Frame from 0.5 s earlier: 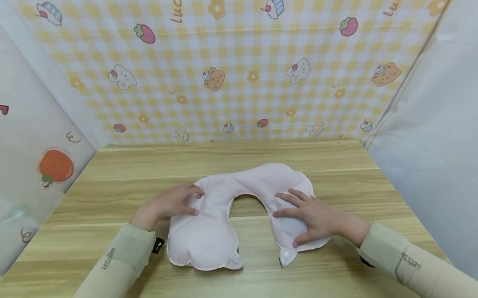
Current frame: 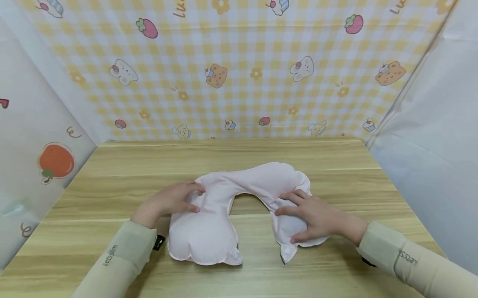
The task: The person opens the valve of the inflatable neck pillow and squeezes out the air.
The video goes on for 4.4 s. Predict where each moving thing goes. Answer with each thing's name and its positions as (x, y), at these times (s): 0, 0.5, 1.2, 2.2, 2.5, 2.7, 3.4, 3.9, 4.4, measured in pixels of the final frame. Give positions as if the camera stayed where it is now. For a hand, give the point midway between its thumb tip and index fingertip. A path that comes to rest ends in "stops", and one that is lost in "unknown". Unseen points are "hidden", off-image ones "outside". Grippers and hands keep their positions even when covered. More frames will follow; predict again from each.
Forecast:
right hand: (280, 229) (280, 229) (280, 229) (299, 194) (278, 186) (267, 188) (261, 192) (259, 194) unknown

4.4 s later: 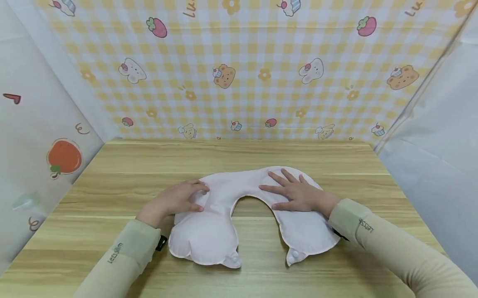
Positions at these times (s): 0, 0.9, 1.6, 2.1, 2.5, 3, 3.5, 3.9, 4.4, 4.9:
left hand: (202, 202) (203, 202) (203, 202) (203, 201) (203, 201) (204, 195) (255, 190) (285, 203) (288, 208) (284, 208)

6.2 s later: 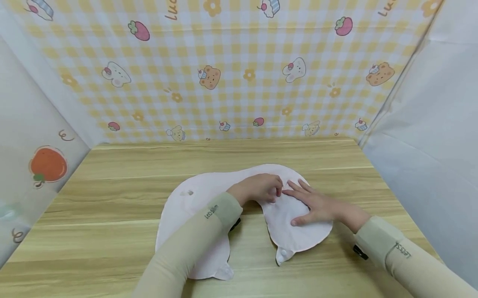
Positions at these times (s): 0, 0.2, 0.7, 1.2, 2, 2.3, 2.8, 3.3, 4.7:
left hand: (275, 200) (273, 200) (270, 195) (270, 193) (265, 191) (264, 190) (252, 188) (248, 188) (239, 192)
right hand: (286, 207) (286, 208) (286, 206) (281, 193) (272, 190) (270, 190) (270, 189) (270, 190) (260, 192)

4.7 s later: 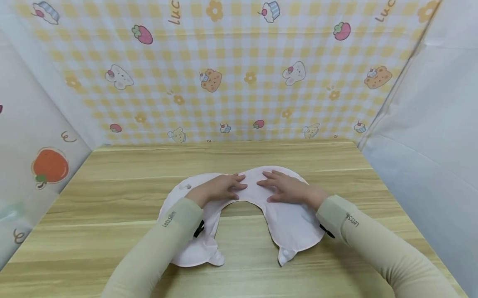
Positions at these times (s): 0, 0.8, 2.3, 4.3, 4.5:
left hand: (240, 193) (237, 193) (222, 197) (195, 197) (192, 197)

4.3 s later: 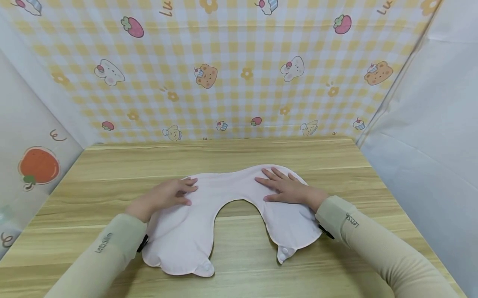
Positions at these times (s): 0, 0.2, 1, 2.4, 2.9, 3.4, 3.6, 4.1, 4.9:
left hand: (190, 197) (188, 197) (178, 197) (163, 231) (170, 252) (169, 261) (168, 261) (167, 259) (173, 261)

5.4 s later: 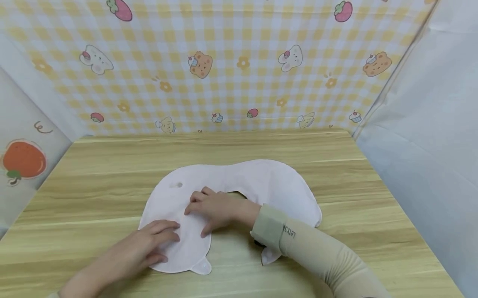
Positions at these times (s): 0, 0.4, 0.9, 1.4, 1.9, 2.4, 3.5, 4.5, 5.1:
left hand: (169, 254) (172, 244) (170, 237) (171, 233) (169, 231) (180, 212) (157, 235) (228, 191) (271, 206)
right hand: (189, 228) (189, 221) (188, 210) (186, 202) (183, 200) (201, 193) (189, 187) (280, 182) (284, 212)

